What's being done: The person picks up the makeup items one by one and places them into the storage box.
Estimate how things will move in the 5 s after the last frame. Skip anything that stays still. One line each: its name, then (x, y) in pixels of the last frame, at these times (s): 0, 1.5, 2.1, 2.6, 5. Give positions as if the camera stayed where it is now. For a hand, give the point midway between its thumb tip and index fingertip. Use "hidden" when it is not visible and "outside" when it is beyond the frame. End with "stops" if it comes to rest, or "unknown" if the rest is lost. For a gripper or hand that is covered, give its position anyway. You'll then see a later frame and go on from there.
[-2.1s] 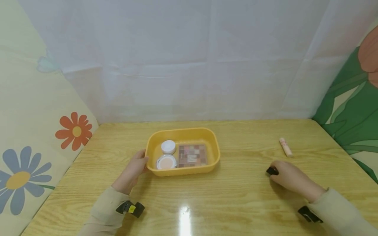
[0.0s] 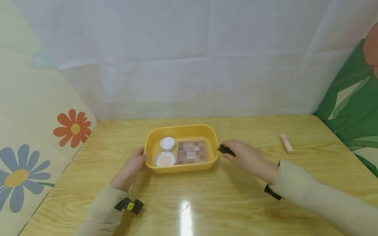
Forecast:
black cosmetic tube: (226, 150) (195, 146) (192, 141) (187, 138) hidden
right hand: (223, 152) (194, 152) (191, 149) (189, 143) (181, 142)

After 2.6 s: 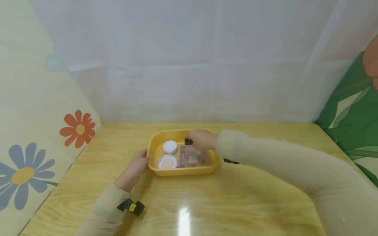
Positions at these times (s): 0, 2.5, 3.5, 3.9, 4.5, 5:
right hand: (191, 146) (182, 146) (205, 133) (213, 135) (225, 135) (244, 135)

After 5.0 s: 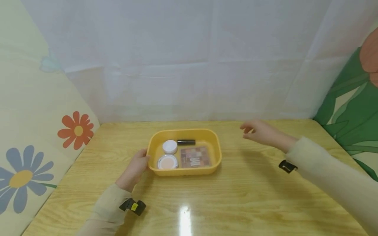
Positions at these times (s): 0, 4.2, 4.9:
pink cosmetic tube: hidden (260, 140) (236, 137)
right hand: (244, 133) (264, 146) (239, 141)

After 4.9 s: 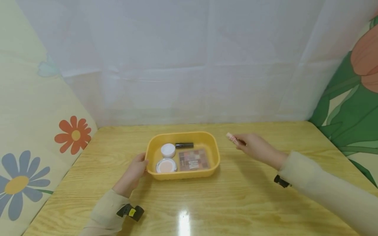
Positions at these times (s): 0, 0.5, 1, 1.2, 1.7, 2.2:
pink cosmetic tube: (233, 139) (214, 142) (203, 144) (198, 145) (191, 147) hidden
right hand: (236, 143) (217, 147) (208, 149) (202, 151) (200, 161) unknown

